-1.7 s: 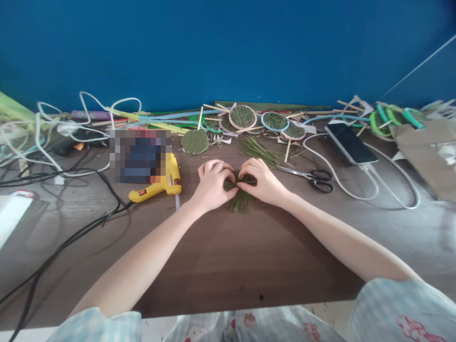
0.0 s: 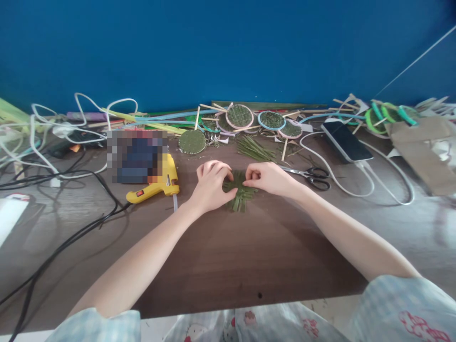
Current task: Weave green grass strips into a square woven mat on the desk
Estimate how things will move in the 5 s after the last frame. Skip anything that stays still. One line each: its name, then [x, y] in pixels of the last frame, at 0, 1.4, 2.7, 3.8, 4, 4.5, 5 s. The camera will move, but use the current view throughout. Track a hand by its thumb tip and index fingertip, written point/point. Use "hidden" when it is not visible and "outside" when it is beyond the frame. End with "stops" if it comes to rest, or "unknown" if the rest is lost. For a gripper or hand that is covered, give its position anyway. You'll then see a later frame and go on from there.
left hand: [235, 189]/[230, 182] [233, 184]/[232, 183] [232, 178]/[231, 183] [230, 173]/[231, 185] [229, 172]/[231, 186] stops
right hand: [244, 184]/[251, 182] [241, 175]/[252, 180] [240, 176]/[238, 170] [236, 183]/[238, 184] [237, 175]/[238, 175] [238, 176]/[238, 172] [240, 183]/[241, 181]

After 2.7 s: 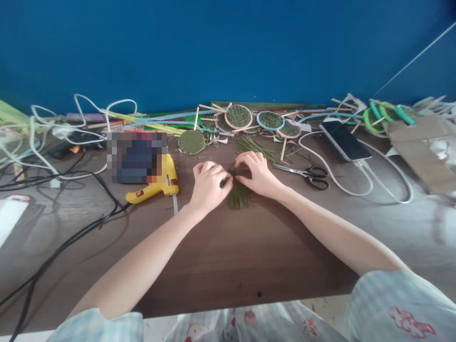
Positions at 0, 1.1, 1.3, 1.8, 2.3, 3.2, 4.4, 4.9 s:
left hand: [231, 178]/[231, 183] [230, 172]/[230, 185] [229, 172]/[230, 186] [227, 171]/[232, 184] [226, 170]/[231, 184] [233, 178]/[235, 181] stops
right hand: [239, 176]/[237, 170] [235, 182]/[237, 184] [236, 175]/[237, 175] [237, 176]/[237, 172] [239, 183]/[241, 181] [245, 176]/[252, 177] [241, 176]/[240, 173] [244, 176]/[241, 173]

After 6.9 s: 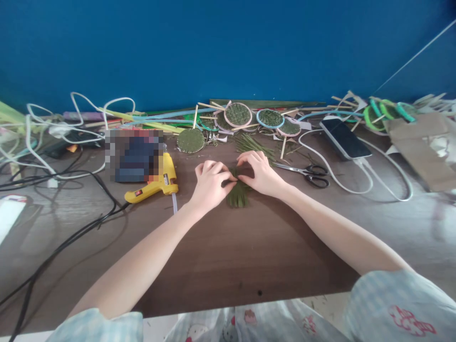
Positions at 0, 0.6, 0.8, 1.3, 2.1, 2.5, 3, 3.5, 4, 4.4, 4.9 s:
right hand: [241, 176]/[240, 168] [242, 176]/[238, 170] [241, 177]/[239, 168] [240, 184]/[239, 170] [241, 184]/[240, 170] [242, 184]/[241, 173] [245, 180]/[241, 177] [241, 178]/[242, 171] [252, 170]/[249, 174] [249, 176]/[239, 175] [247, 179]/[237, 180]

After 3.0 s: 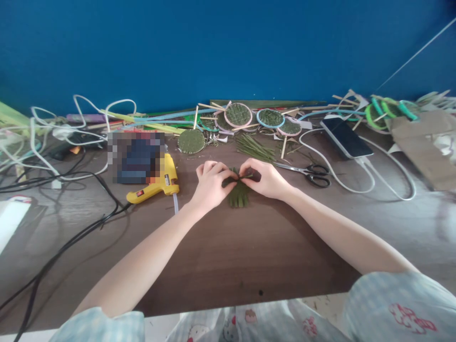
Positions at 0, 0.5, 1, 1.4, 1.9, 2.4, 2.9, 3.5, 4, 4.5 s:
left hand: [235, 182]/[236, 180] [235, 183]/[235, 179] [235, 183]/[236, 180] [235, 183]/[236, 180] [235, 183]/[235, 180] [234, 183]/[236, 181] [235, 183]/[235, 181] [235, 183]/[234, 179] [230, 177]/[229, 179] [223, 174]/[226, 168]
right hand: [245, 180]/[242, 177] [241, 178]/[242, 171] [252, 170]/[250, 174] [250, 176]/[240, 175] [247, 179]/[237, 180] [243, 181]/[236, 187] [244, 177]/[236, 181] [242, 175]/[236, 167] [240, 186]/[244, 178] [239, 183]/[243, 177]

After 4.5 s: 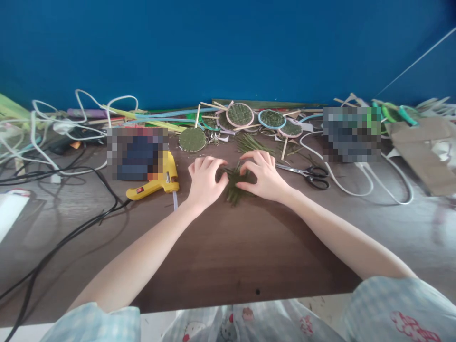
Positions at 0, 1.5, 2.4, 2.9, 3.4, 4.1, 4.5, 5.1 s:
left hand: [223, 173]/[226, 168] [229, 176]/[231, 172] [229, 176]/[231, 171] [228, 177]/[228, 171] [229, 177]/[231, 172] [228, 175]/[225, 164] [224, 177]/[226, 164] [231, 178]/[224, 171]

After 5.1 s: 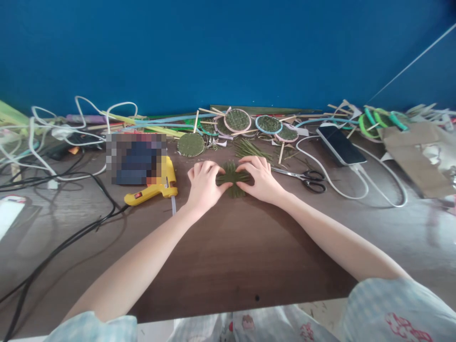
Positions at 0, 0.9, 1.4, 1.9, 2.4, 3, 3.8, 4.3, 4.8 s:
right hand: [239, 183]/[237, 176] [239, 182]/[235, 176] [239, 182]/[235, 174] [247, 170]/[243, 160] [331, 151]/[346, 136] [340, 158]/[355, 145] [337, 158]/[346, 145] [334, 155]/[350, 138] [263, 149]/[265, 147]

